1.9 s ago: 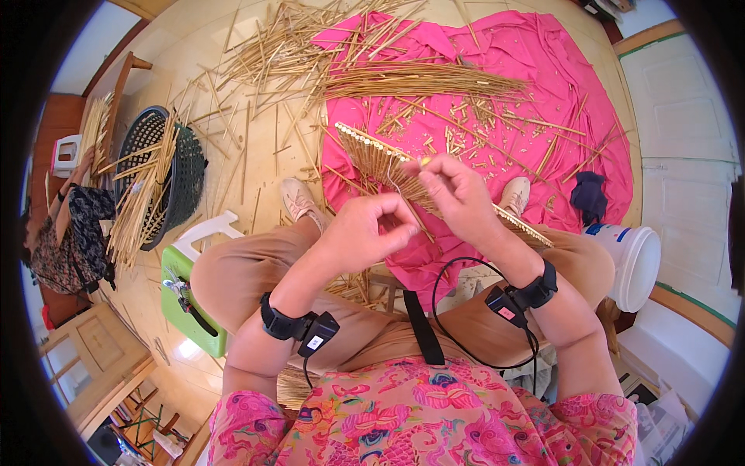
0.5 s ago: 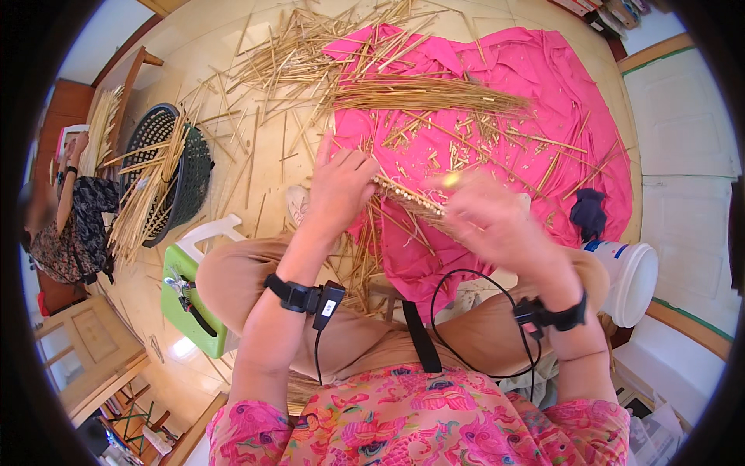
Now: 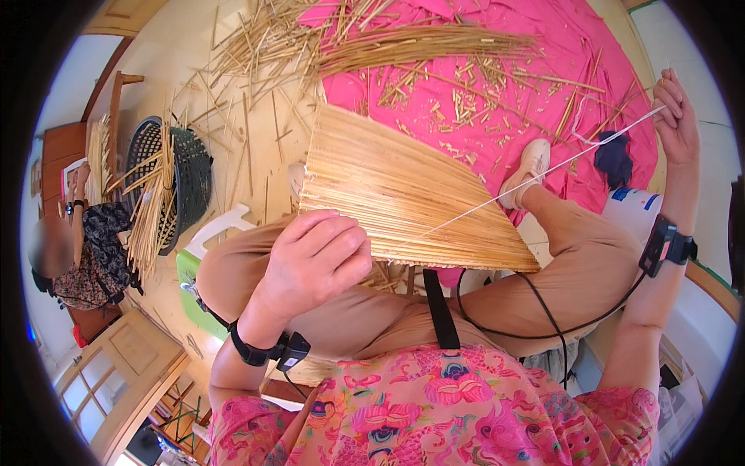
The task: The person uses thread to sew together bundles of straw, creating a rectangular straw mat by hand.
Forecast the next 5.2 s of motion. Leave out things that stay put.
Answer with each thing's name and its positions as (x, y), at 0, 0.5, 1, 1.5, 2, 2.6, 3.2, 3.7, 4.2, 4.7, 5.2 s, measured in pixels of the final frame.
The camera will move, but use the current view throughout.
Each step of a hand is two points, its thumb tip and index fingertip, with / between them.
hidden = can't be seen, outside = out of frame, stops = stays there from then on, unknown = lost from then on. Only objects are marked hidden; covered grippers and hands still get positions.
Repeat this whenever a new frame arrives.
sewn straw mat: (402, 196) (399, 199) (393, 200) (404, 185) (398, 173) (394, 172) (393, 172) (392, 173) (398, 171) (404, 170) (469, 111)
white thread with needle: (547, 172) (534, 189) (534, 194) (425, 180) (402, 196) (405, 189) (404, 189) (404, 189) (404, 189) (406, 174) hidden
left hand: (354, 251)/(357, 251) (350, 257)/(354, 263) (345, 257)/(348, 263) (344, 226)/(347, 223) (343, 220)/(347, 224) (344, 225)/(346, 232) unknown
right hand: (671, 74)/(671, 80) (677, 79)/(675, 82) (671, 111)/(673, 109) (508, 90)/(498, 81) (426, 218)/(427, 214) (424, 224)/(438, 216) (428, 217)/(444, 209) (429, 220)/(445, 211) (434, 221)/(442, 214) (441, 170)/(441, 162) (509, 40)/(500, 34)

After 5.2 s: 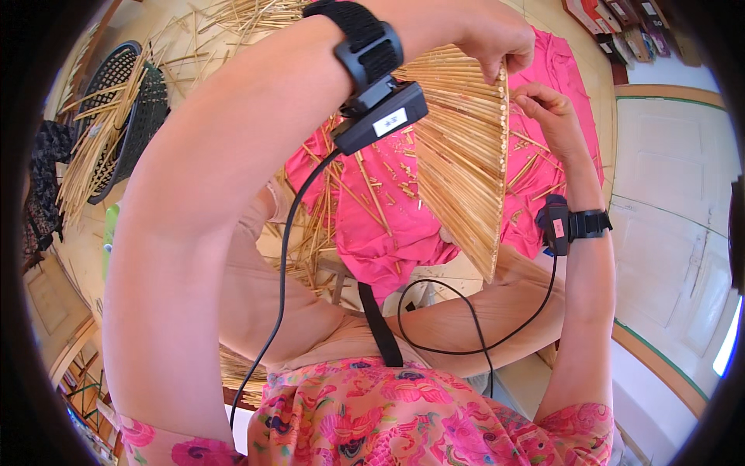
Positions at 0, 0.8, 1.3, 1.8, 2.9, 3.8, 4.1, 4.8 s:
sewn straw mat: (463, 151) (461, 188) (423, 175) (423, 182) (419, 178) stops
white thread with needle: hidden hidden (431, 207) (431, 194) (422, 196) (430, 193) stops
left hand: (488, 81)/(497, 68) (439, 134)/(456, 129) (371, 221)/(399, 206) (363, 207)/(392, 195) (361, 199)/(385, 190) (356, 203)/(381, 195) (354, 205)/(382, 195) unknown
right hand: (519, 101)/(513, 93) (491, 163)/(488, 152) (452, 241)/(451, 227) (462, 214)/(457, 199) (450, 215)/(446, 205) (450, 225)/(458, 220) stops

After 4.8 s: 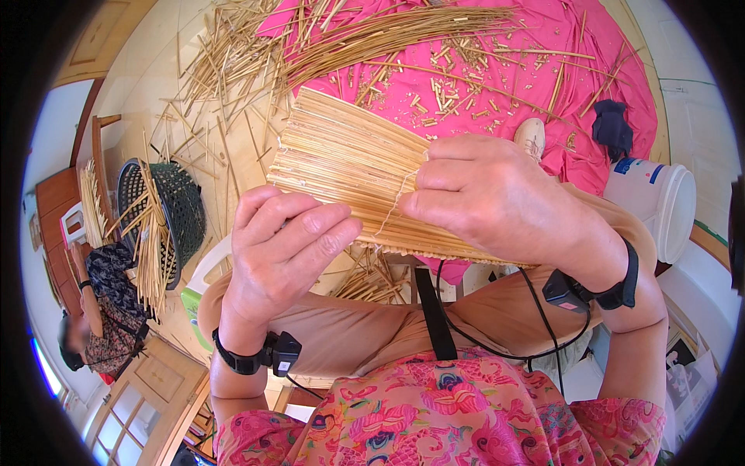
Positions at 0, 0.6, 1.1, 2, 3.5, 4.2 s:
sewn straw mat: (383, 177) (383, 177) (383, 176) (383, 178) (448, 134) (449, 134)
white thread with needle: (397, 197) (396, 197) (397, 196) (395, 197) (499, 58) (503, 62)
right hand: (438, 220)/(443, 209) (438, 221)/(443, 211) (440, 219)/(442, 210) (438, 218)/(438, 210) (508, 52)/(494, 46) (512, 61)/(496, 54)

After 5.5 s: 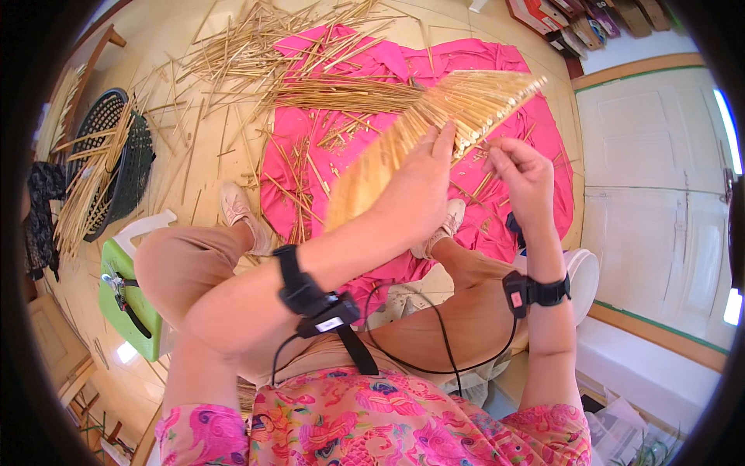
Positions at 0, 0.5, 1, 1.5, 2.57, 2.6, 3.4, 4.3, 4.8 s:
sewn straw mat: (419, 134) (365, 215) (373, 219) (381, 219) (385, 216) (385, 216) (382, 217) (379, 218) (372, 218)
white thread with needle: (482, 144) (456, 196) (432, 240) (413, 274) (413, 272) stops
left hand: (448, 182)/(446, 124) (369, 265)/(400, 228) (370, 270)/(399, 237) (388, 273)/(413, 250) (390, 263)/(414, 245) stops
right hand: (491, 154)/(484, 146) (422, 269)/(420, 262) (415, 282)/(412, 278) (418, 285)/(415, 281) (419, 278)/(418, 279) (419, 278)/(418, 279) (420, 280)/(417, 279) (414, 270)/(414, 270) (414, 271)/(414, 270)

